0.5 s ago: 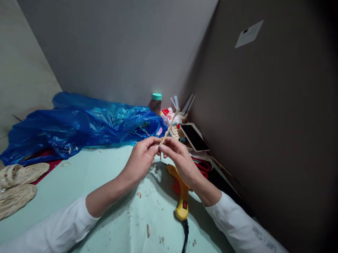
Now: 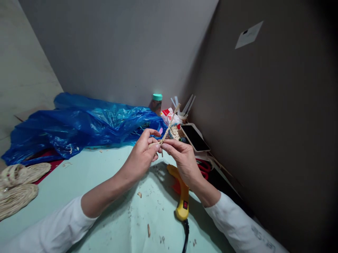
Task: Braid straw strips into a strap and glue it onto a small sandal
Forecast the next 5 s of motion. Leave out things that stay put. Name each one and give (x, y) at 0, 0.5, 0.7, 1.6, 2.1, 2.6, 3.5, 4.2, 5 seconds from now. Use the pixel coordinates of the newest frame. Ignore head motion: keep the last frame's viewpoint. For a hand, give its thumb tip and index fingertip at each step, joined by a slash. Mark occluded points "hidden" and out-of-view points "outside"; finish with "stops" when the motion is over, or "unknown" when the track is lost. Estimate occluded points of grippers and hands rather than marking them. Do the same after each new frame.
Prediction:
braided straw strip: (167, 131) (169, 128) (172, 129) (165, 130) (163, 132) (162, 132) (160, 157) (154, 166) (159, 153)
left hand: (162, 144)/(161, 138) (159, 143)/(159, 147) (160, 147)/(164, 151) (160, 146)/(160, 152) (157, 147)/(160, 151) (159, 146)/(159, 150) (144, 176)/(141, 194) (139, 181)/(130, 202) (140, 167)/(139, 179)
right hand: (162, 145)/(160, 145) (163, 144)/(163, 149) (165, 144)/(166, 148) (161, 149)/(160, 149) (163, 153)/(164, 151) (159, 155)/(162, 150) (149, 162)/(153, 171) (168, 141)/(169, 150) (177, 133)/(182, 144)

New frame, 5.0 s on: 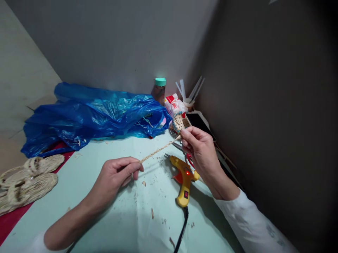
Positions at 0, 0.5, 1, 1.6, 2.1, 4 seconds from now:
braided straw strip: (160, 150) (131, 131) (122, 130) (146, 146) (144, 156) (137, 162)
red-handled scissors: (189, 157) (191, 153) (179, 158) (154, 184) (152, 191) (194, 146)
left hand: (141, 163)/(141, 173) (123, 148)/(125, 154) (117, 147)/(123, 151) (134, 168)/(139, 172) (135, 175)/(136, 184) (139, 164)/(141, 171)
right hand: (179, 129)/(184, 140) (199, 157)/(197, 155) (174, 162)/(176, 142) (141, 190)/(147, 183) (145, 190)/(151, 199) (195, 150)/(194, 146)

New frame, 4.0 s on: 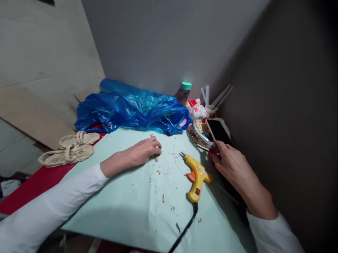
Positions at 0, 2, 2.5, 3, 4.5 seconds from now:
braided straw strip: (156, 151) (123, 142) (141, 143) (149, 154) (155, 169)
red-handled scissors: (212, 150) (203, 152) stops
yellow hot glue gun: (196, 174) hidden hidden (190, 163) (182, 160)
left hand: (158, 153)/(158, 160) (131, 134)/(130, 138) (143, 143)/(143, 143) (150, 154)/(149, 156) (161, 168)/(163, 173)

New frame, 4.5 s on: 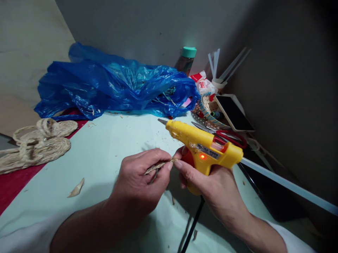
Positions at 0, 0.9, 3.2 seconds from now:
braided straw strip: (160, 165) (160, 164) (146, 139)
left hand: (169, 164)/(173, 169) (173, 164)/(177, 166) (149, 137)/(150, 141)

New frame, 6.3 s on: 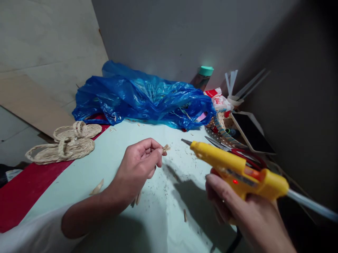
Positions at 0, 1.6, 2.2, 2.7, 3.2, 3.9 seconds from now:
braided straw strip: (163, 150) hidden hidden hidden (208, 167) (216, 161)
small woven straw sandal: (61, 150) (61, 150) (64, 152) (68, 159) (82, 177) (172, 209)
left hand: (166, 148)/(163, 157) (148, 182)/(157, 182) (52, 146)/(60, 144) (61, 150)/(64, 153) (85, 164)/(85, 164) (178, 188)/(180, 187)

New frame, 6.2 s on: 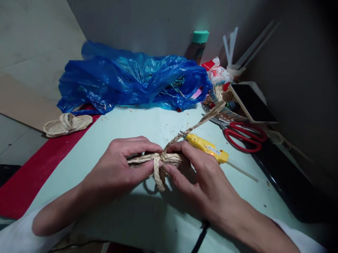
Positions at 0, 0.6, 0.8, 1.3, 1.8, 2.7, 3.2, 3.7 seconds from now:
braided straw strip: (191, 129) (191, 131) (191, 131) (202, 141) (196, 123) (197, 118) (189, 121) (187, 127)
small woven straw sandal: (157, 166) (160, 166) (160, 168) (161, 169) (167, 166) (158, 178) (161, 177) (165, 175)
left hand: (154, 159)/(163, 155) (153, 160)/(160, 147) (154, 159)/(158, 159) (155, 164)/(161, 164) (163, 167)/(172, 152) (124, 119)/(133, 114) (146, 154)/(139, 159) (157, 163)/(165, 173)
right hand: (168, 165)/(166, 159) (169, 161)/(169, 165) (168, 162)/(169, 167) (169, 167)/(169, 172) (179, 160)/(179, 161) (181, 159)/(184, 158) (177, 161)/(178, 164) (173, 162)/(177, 169)

